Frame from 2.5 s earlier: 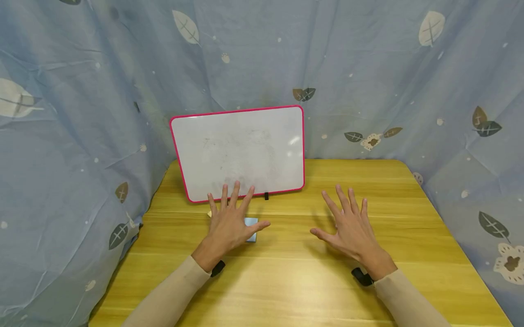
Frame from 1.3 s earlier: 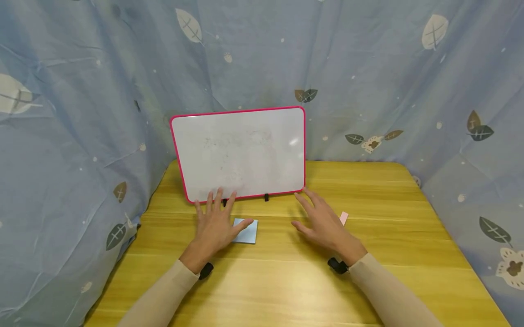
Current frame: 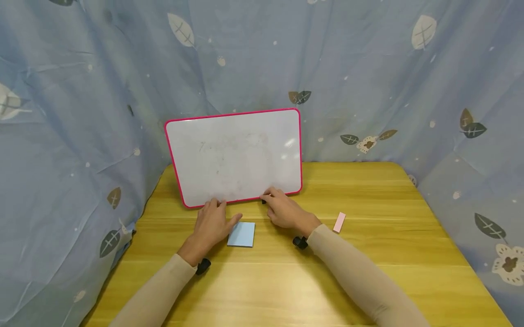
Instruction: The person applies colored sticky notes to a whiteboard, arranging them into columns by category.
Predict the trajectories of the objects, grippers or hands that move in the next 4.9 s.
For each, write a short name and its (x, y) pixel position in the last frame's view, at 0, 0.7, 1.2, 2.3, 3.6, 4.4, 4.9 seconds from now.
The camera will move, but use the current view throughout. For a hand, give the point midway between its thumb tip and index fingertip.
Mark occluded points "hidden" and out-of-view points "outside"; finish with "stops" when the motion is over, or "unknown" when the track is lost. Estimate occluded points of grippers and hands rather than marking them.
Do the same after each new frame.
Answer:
pink-framed whiteboard on black stand: (237, 158) (249, 159) (261, 157) (283, 158) stops
left hand: (230, 210) (239, 212) (248, 210) (264, 212) (263, 213) (258, 220) (281, 224)
right hand: (262, 203) (271, 204) (279, 203) (298, 205) (301, 208) (323, 218) (331, 226)

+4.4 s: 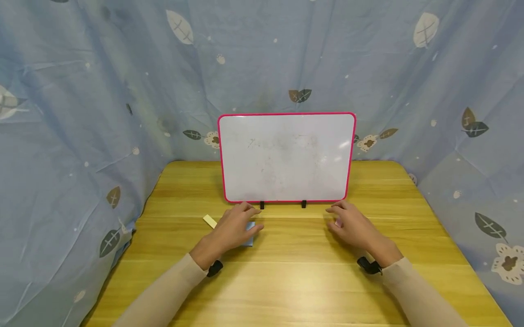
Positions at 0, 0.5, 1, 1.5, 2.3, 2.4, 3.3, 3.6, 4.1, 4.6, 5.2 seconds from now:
narrow pink sticky note pad: (339, 222) (339, 223) (327, 227) (315, 226) stops
pink sticky note strip: hidden hidden hidden hidden hidden hidden hidden (316, 217) (316, 215) (318, 210) (323, 199)
left hand: (259, 220) (282, 224) (301, 233) (308, 235) (310, 234) (310, 233) (313, 226) (314, 225) (314, 231) stops
right hand: (325, 218) (333, 226) (323, 229) (313, 232) (314, 229) (315, 228) (315, 221) (317, 214) (317, 210) (318, 207) (323, 198)

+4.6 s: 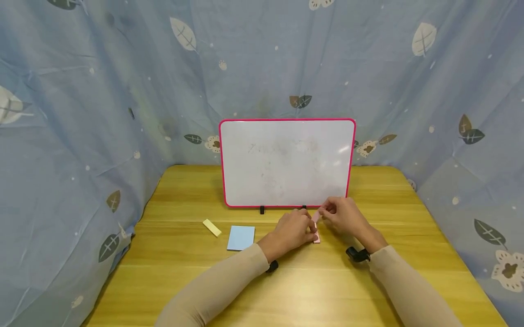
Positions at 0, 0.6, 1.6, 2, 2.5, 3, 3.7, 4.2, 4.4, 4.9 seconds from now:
pink sticky note strip: (318, 215) (323, 204) (326, 154) (328, 142) (321, 137) (317, 134) (316, 135) stops
left hand: (314, 237) (315, 238) (313, 210) (305, 165) (302, 130) (310, 121) (313, 120) (313, 120) (313, 120) (313, 124)
right hand: (318, 212) (323, 203) (328, 161) (328, 152) (321, 146) (319, 142) (315, 141) (314, 142) stops

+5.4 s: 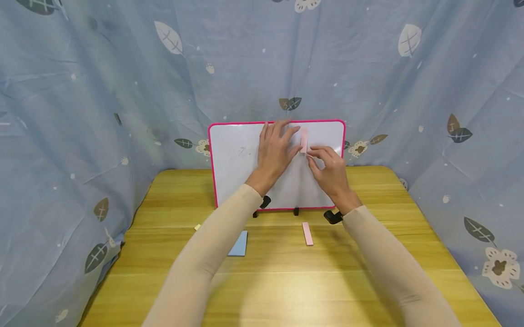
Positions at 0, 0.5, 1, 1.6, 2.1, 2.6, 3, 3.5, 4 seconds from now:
left hand: (298, 137) (297, 160) (298, 192) (298, 223) (300, 235) stops
right hand: (306, 154) (308, 164) (309, 180) (309, 198) (309, 211) (307, 223) (306, 236) (305, 242) (306, 241)

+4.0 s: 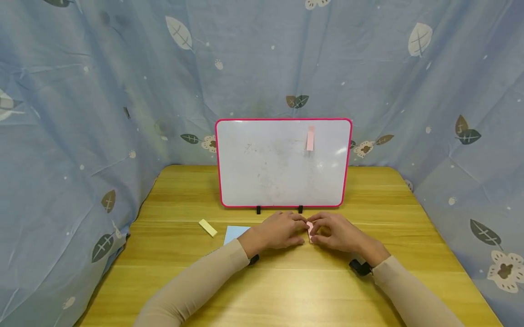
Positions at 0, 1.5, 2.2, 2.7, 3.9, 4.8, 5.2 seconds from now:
pink sticky note strip: hidden hidden (314, 224) (314, 220) (315, 216) (324, 195) (324, 190)
right hand: (309, 239) (313, 228) (314, 222) (315, 216) (318, 209) (327, 200) (328, 198)

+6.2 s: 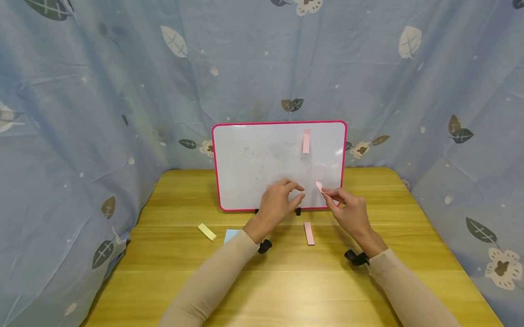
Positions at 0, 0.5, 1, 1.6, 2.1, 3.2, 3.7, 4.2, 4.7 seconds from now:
pink sticky note strip: (320, 187) (318, 183) (312, 177) (308, 170) (307, 165) stops
left hand: (302, 194) (294, 164) (291, 142) (294, 133) (296, 136) (299, 136) stops
right hand: (322, 196) (320, 194) (314, 188) (310, 180) (309, 175) stops

